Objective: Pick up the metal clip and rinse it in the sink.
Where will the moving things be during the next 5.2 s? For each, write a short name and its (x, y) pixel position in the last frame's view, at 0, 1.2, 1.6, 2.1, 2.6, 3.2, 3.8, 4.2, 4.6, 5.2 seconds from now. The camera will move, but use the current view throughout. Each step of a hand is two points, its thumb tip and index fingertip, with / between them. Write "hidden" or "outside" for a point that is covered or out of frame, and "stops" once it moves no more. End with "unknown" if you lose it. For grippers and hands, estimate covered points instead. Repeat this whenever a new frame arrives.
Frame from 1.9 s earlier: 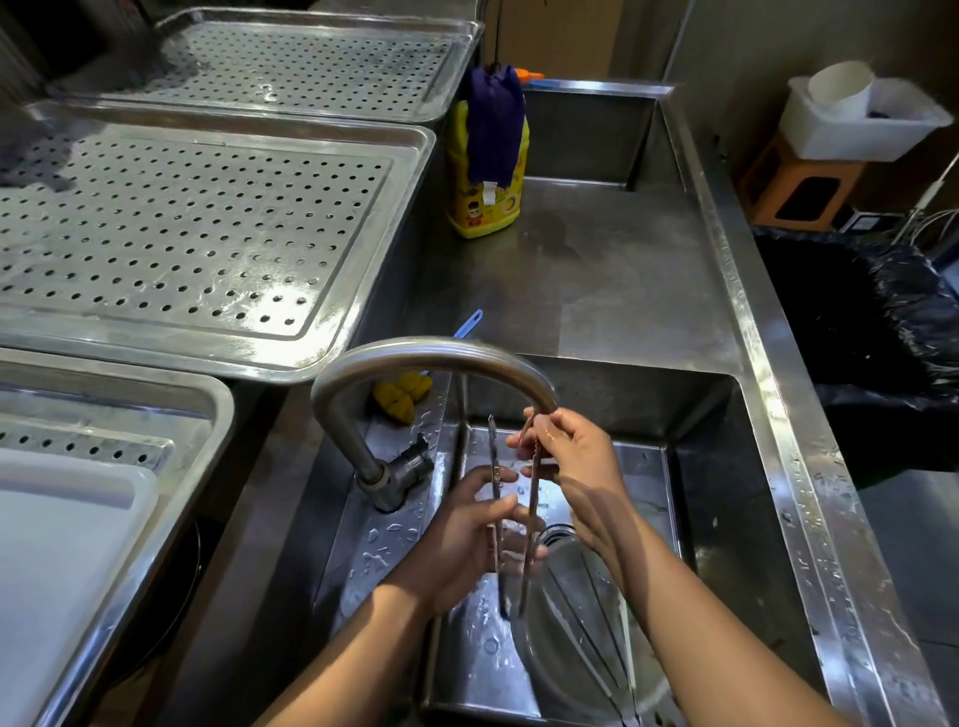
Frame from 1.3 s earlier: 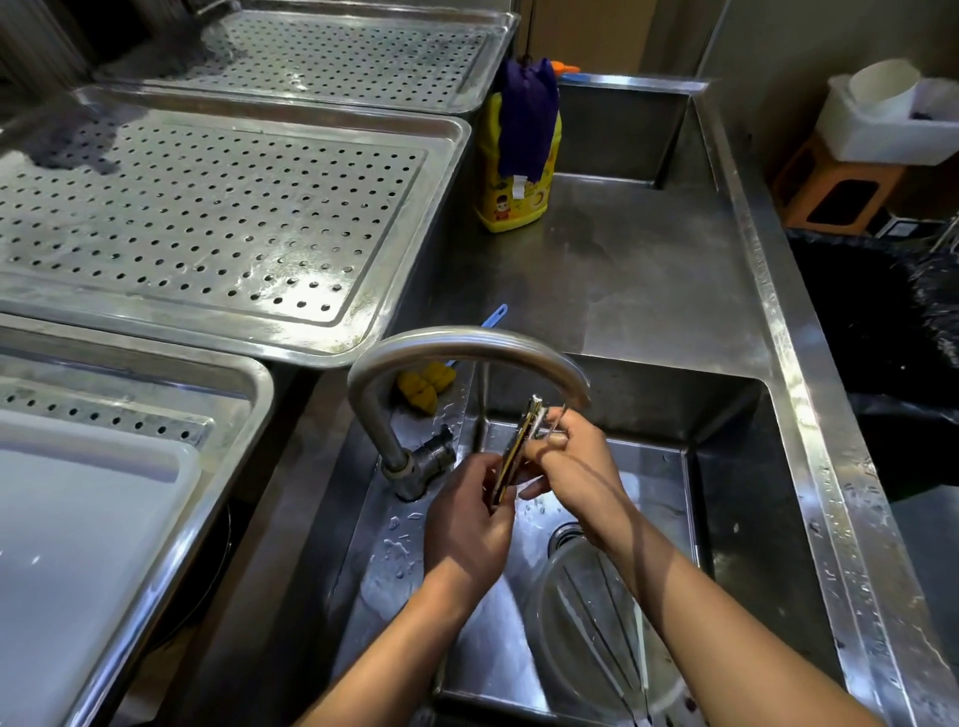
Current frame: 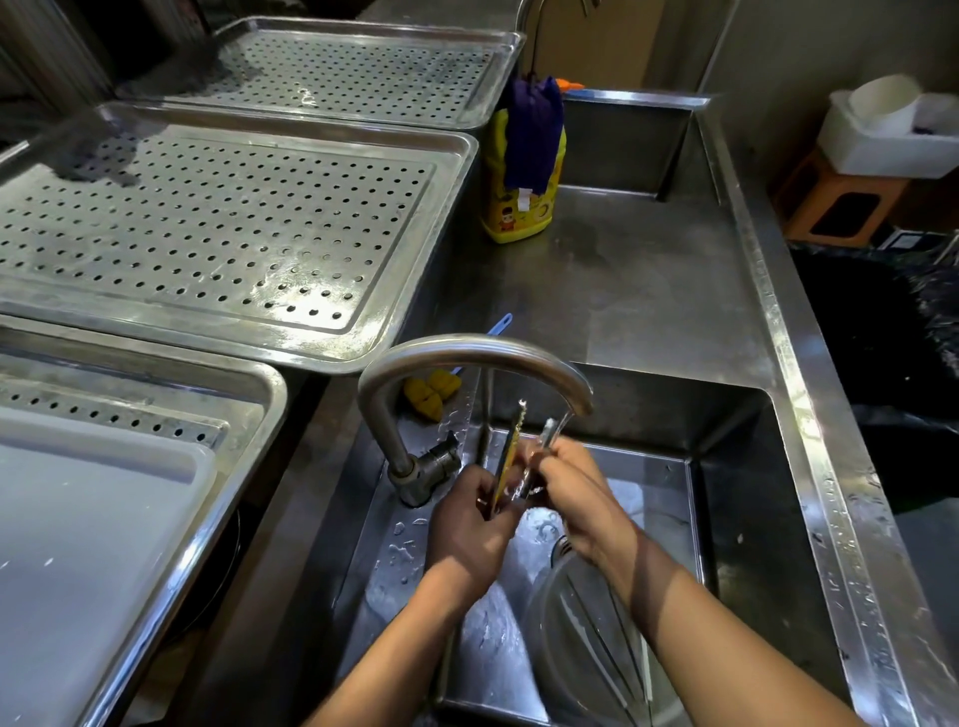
metal tongs: (520, 462) (550, 451) (546, 438) (564, 444) (564, 451) (545, 402) (561, 419) (558, 448) (554, 470) (648, 614)
left hand: (517, 500)/(497, 502) (531, 438)/(563, 484) (516, 432)/(557, 467) (556, 456)/(572, 486) (541, 445)/(567, 499) (522, 412)/(553, 423) (578, 465)/(568, 474) (541, 505)/(527, 495) (505, 550)/(495, 532) (438, 570)/(442, 517)
right hand: (520, 449)/(514, 453) (532, 413)/(535, 438) (516, 433)/(534, 439) (532, 422)/(532, 443) (538, 410)/(551, 408) (504, 411)/(508, 405) (526, 406)/(534, 401) (526, 429)/(550, 420) (513, 431)/(525, 428) (621, 583)/(618, 596)

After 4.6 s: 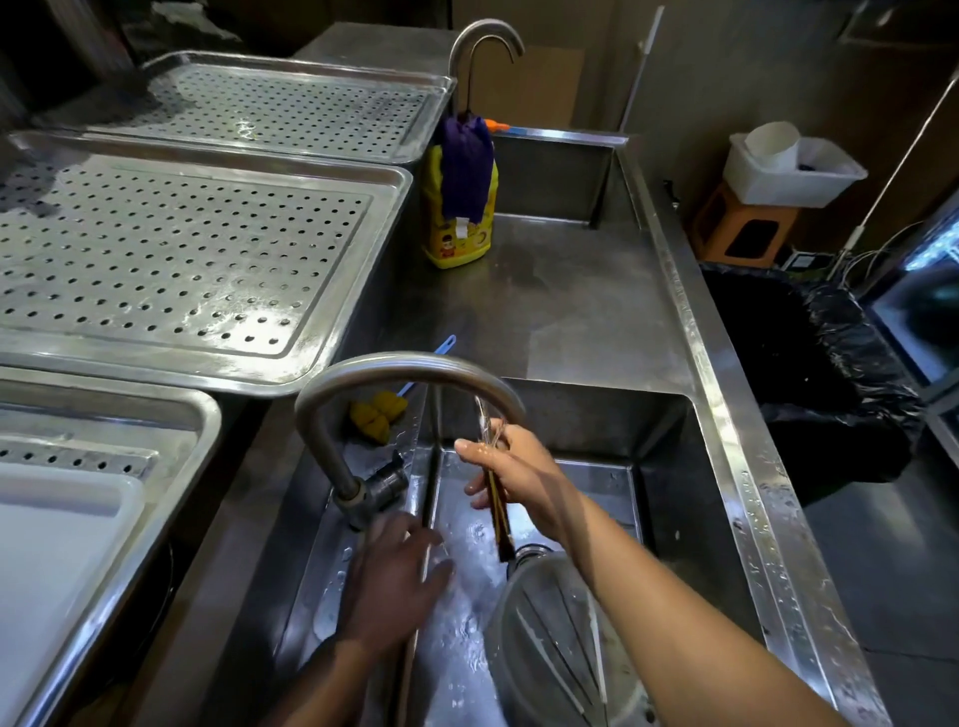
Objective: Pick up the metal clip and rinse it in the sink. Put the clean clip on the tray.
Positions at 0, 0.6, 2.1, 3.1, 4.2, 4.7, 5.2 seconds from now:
metal tongs: (494, 480) (595, 614) hidden hidden hidden (567, 647) (586, 619)
white plastic tongs: (575, 667) (575, 667) (575, 667) (575, 667) (578, 657) (532, 623) (516, 585)
left hand: (453, 563)/(444, 547) (388, 593)/(391, 539) (389, 594)/(389, 543) (389, 591)/(387, 541) (580, 683)/(568, 689) (522, 634)/(528, 652) (509, 579)/(507, 573)
right hand: (454, 445)/(466, 442) (568, 587)/(566, 600) (407, 471)/(408, 460) (405, 468)/(398, 466) (627, 660)/(612, 658) (562, 670)/(584, 639) (570, 657)/(585, 641)

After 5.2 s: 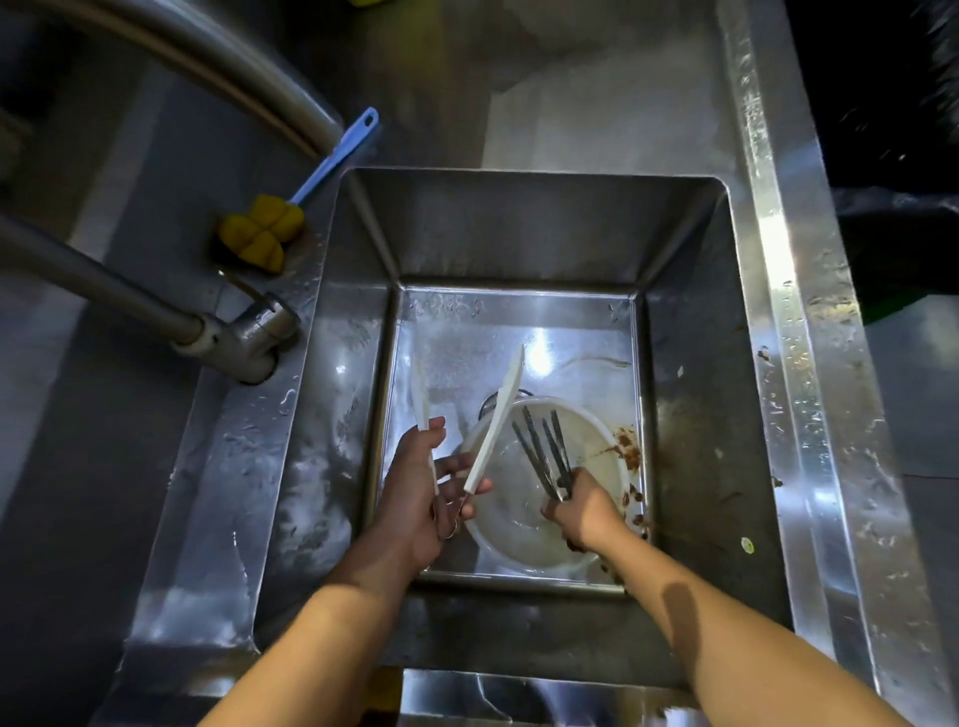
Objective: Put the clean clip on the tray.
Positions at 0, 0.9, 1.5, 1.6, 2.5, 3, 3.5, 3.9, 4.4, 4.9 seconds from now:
metal tongs: (560, 465) (695, 422) hidden hidden hidden hidden hidden hidden hidden hidden
metal tongs: (539, 465) (631, 403) (242, 494) hidden hidden outside outside outside outside outside
white plastic tongs: (458, 438) (476, 571) hidden hidden hidden hidden outside outside outside hidden
left hand: (449, 432)/(451, 424) (529, 586)/(417, 500) unknown
right hand: (539, 502)/(558, 485) (647, 501)/(672, 484) outside unknown

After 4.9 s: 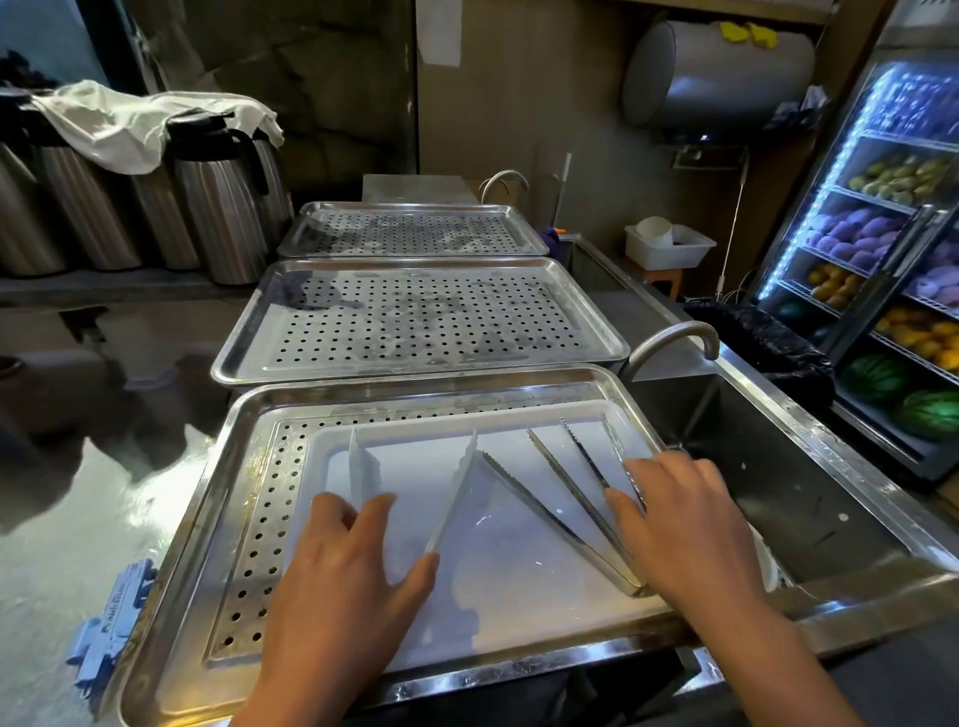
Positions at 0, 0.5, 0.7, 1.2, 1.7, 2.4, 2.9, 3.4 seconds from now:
metal tongs: (617, 480) (617, 484) (617, 484) (617, 484) (617, 484) (617, 493) (607, 497) (610, 496)
metal tongs: (571, 517) (560, 506) (555, 503) (546, 506) (535, 507) (543, 520) stops
white plastic tongs: (405, 502) (406, 507) (404, 509) (405, 511) (407, 512) (405, 526) stops
left hand: (443, 560)/(404, 490) (439, 571)/(446, 527) (453, 573)/(451, 530) (441, 589)/(452, 544) (448, 589)/(453, 543) (411, 616)/(396, 557) (416, 627)/(397, 568) (419, 625)/(397, 566)
right hand: (602, 494)/(614, 471) (551, 529)/(582, 514) (544, 529)/(580, 507) (532, 526)/(578, 531) (517, 531)/(555, 524) (595, 504)/(628, 502) (585, 510)/(615, 493) (584, 510)/(622, 484)

